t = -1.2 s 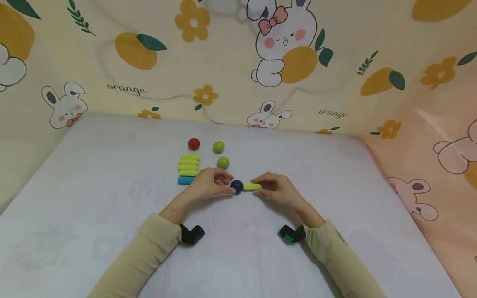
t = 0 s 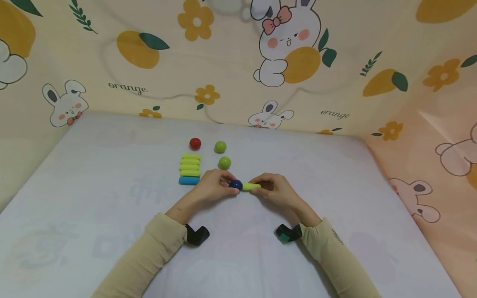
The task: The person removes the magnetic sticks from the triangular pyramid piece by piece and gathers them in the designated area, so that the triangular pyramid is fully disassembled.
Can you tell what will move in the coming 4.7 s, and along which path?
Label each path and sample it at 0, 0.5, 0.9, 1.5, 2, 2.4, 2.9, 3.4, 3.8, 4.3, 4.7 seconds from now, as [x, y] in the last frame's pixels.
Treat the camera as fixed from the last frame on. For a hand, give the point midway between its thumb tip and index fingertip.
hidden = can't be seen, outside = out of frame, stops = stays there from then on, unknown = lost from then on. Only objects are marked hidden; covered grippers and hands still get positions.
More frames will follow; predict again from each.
dark blue magnetic ball: [236, 186] [232, 188] [234, 185] [235, 177] [235, 178] [233, 179] stops
yellow-green magnetic stick: [251, 187] [255, 187] [259, 188] [262, 188] [261, 188] [261, 189] [261, 188] [261, 189] [257, 192] [243, 198] [234, 200]
left hand: [242, 186] [237, 187] [239, 185] [242, 177] [241, 177] [239, 179] [236, 179] [234, 180] [226, 181] [223, 187] [221, 192]
right hand: [255, 187] [260, 187] [264, 188] [266, 188] [266, 188] [266, 188] [266, 189] [266, 189] [262, 192] [248, 199] [238, 202]

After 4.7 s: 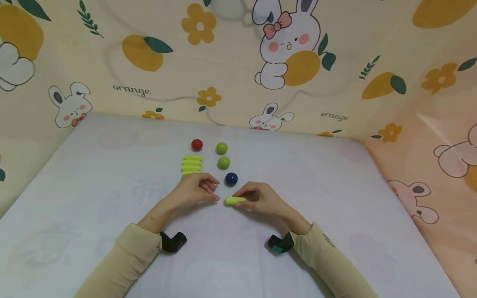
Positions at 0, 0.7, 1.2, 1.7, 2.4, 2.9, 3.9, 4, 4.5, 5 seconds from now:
yellow-green magnetic stick: [236, 200] [233, 202] [235, 203] [235, 203] [232, 201] [215, 192] [192, 192] [192, 193] [191, 190] [191, 187]
left hand: [222, 192] [224, 197] [231, 198] [239, 201] [235, 201] [218, 193] [196, 193] [195, 193] [192, 190] [191, 186]
right hand: [239, 202] [238, 203] [255, 196] [261, 194] stops

